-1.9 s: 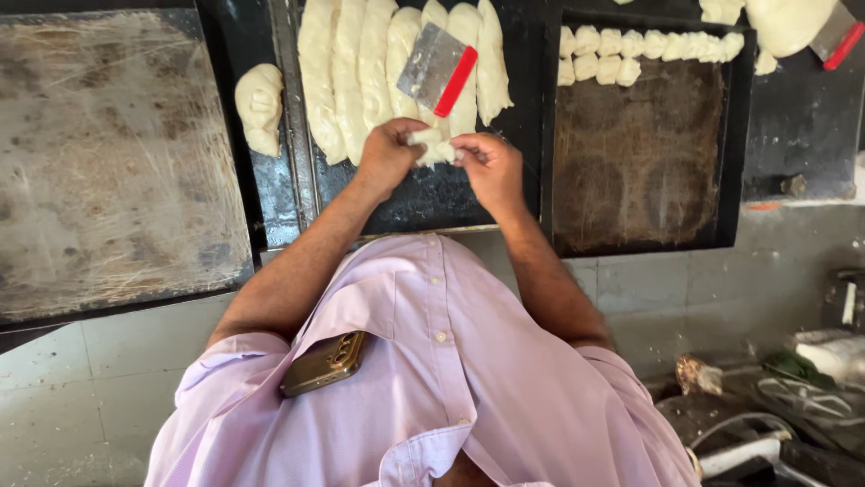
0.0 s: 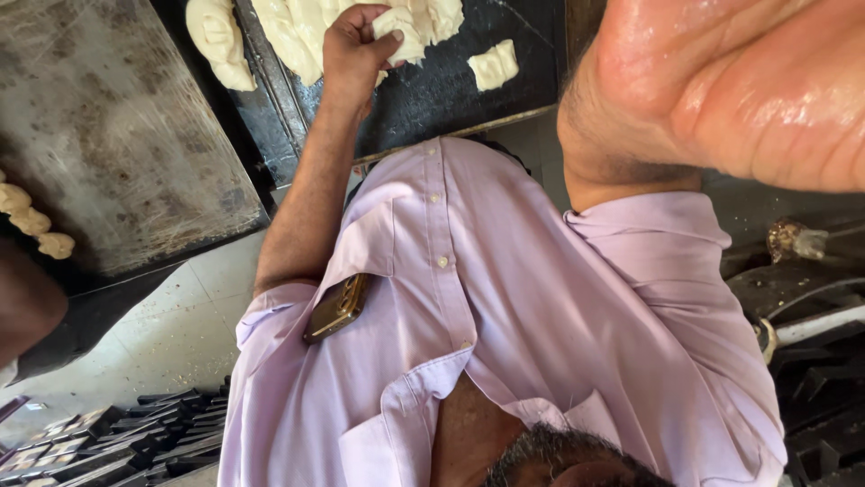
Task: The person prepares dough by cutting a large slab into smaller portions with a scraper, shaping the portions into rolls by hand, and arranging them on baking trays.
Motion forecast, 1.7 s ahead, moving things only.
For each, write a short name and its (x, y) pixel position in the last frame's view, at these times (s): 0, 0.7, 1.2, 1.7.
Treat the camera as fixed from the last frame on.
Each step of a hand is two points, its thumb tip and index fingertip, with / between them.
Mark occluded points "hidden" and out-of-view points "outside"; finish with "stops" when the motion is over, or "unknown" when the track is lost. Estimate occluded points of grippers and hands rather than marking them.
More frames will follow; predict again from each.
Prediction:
soft dough portion: (399, 32) (400, 58) (393, 52) (391, 50)
left hand: (399, 35)/(395, 15) (400, 61)/(395, 42) (395, 55)/(391, 31) (387, 50)/(389, 27)

